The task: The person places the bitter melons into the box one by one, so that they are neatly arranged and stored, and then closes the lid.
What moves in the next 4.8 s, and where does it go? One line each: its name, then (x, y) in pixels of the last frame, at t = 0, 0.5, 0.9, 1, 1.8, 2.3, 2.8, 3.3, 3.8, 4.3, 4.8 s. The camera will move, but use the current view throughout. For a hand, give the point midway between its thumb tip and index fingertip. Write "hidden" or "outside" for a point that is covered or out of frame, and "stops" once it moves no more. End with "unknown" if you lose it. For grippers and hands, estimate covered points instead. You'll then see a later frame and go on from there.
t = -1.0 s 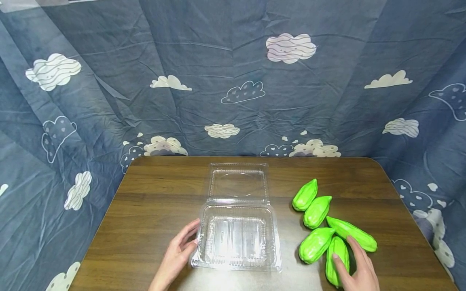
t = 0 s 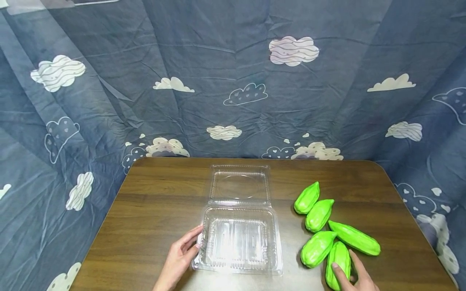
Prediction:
green bitter melon: (339, 265) (339, 264) (340, 264) (340, 264) (336, 253) (318, 243) (302, 238) (280, 238) (259, 238) (244, 237) (233, 237)
right hand: (349, 253) (349, 254) (353, 254) (353, 255) (348, 248) (329, 239) (314, 236) (292, 237) (273, 237) (254, 234) (243, 232)

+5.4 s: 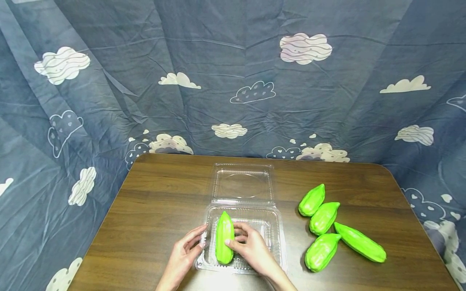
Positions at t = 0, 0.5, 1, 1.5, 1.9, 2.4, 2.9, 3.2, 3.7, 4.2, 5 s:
right hand: (234, 232) (228, 232) (228, 230) (230, 231) (236, 230) (242, 229) (257, 237) (271, 244) (295, 248) (317, 247) (334, 244)

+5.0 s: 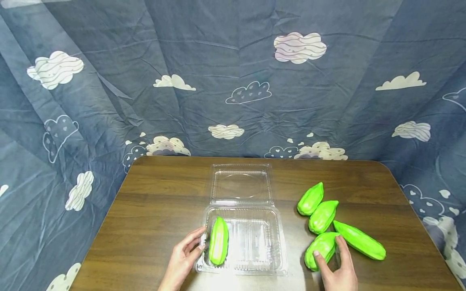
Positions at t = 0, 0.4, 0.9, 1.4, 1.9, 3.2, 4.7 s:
green bitter melon: (321, 251) (321, 251) (319, 252) (314, 244) (300, 233) (247, 235) (235, 239)
right hand: (333, 242) (333, 244) (330, 247) (323, 241) (311, 232) (258, 233) (245, 236)

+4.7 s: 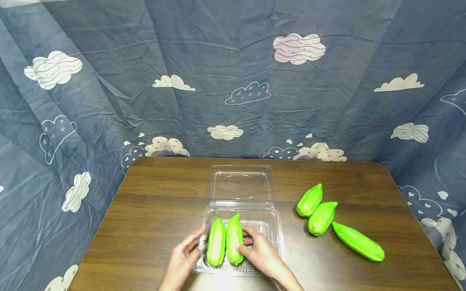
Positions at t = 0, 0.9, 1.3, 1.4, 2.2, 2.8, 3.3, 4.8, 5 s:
right hand: (244, 237) (244, 235) (248, 231) (249, 230) (276, 227) (306, 225) (324, 217) (329, 212) (329, 216)

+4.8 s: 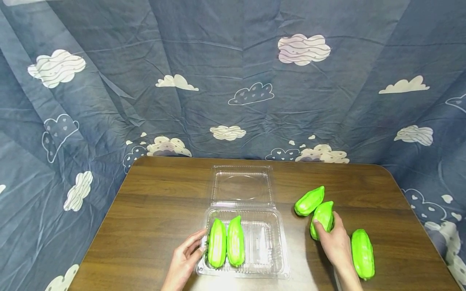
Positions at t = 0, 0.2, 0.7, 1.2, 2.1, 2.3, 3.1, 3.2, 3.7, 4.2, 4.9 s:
green bitter melon: (323, 220) (322, 224) (321, 228) (312, 228) (289, 228) (284, 229) (258, 236) (256, 237) (253, 236) (253, 239) (251, 242)
right hand: (332, 215) (332, 218) (332, 226) (322, 224) (299, 225) (293, 225) (267, 232) (265, 232) (261, 231) stops

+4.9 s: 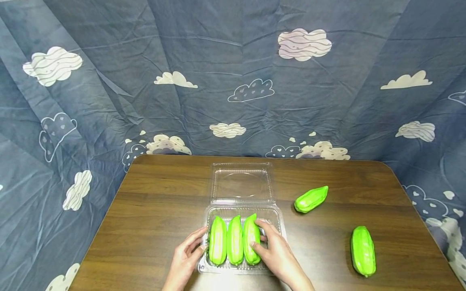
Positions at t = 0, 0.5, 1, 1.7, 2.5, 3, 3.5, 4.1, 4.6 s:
right hand: (259, 230) (259, 232) (259, 231) (262, 228) (308, 208) (319, 199) (323, 194) (321, 191) (317, 189)

